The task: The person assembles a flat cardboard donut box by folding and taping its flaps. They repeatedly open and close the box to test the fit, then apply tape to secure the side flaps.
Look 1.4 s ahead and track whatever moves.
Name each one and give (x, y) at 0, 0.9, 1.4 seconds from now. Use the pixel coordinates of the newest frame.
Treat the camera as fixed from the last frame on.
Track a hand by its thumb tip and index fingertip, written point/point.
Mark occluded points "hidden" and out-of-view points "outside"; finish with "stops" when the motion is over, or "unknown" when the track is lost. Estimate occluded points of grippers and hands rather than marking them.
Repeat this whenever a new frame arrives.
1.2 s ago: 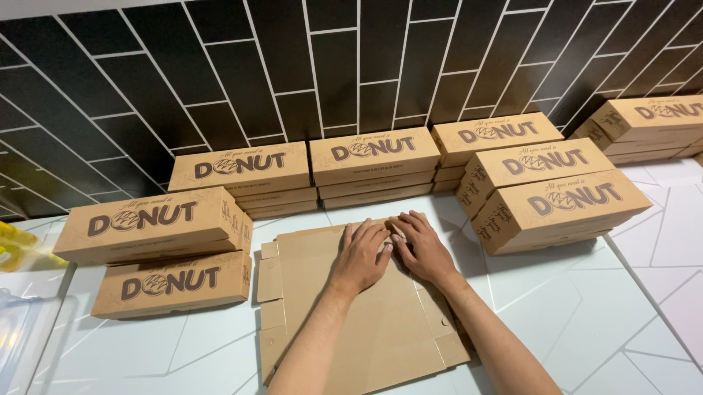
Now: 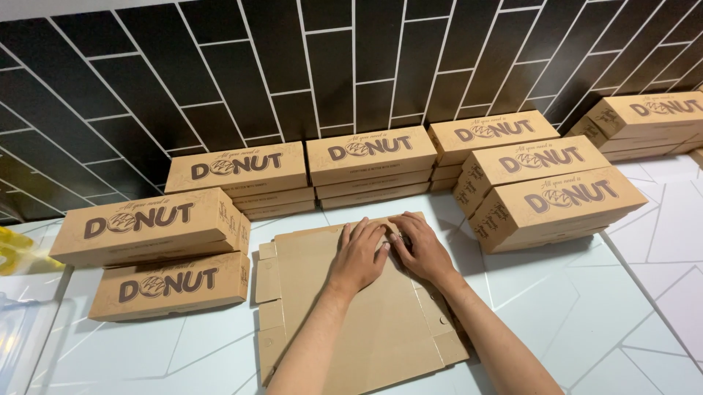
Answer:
left hand: (388, 246)/(386, 231) (384, 245)/(383, 243) (393, 265)/(384, 242)
right hand: (390, 236)/(388, 224) (395, 233)/(396, 226) (403, 230)/(410, 226)

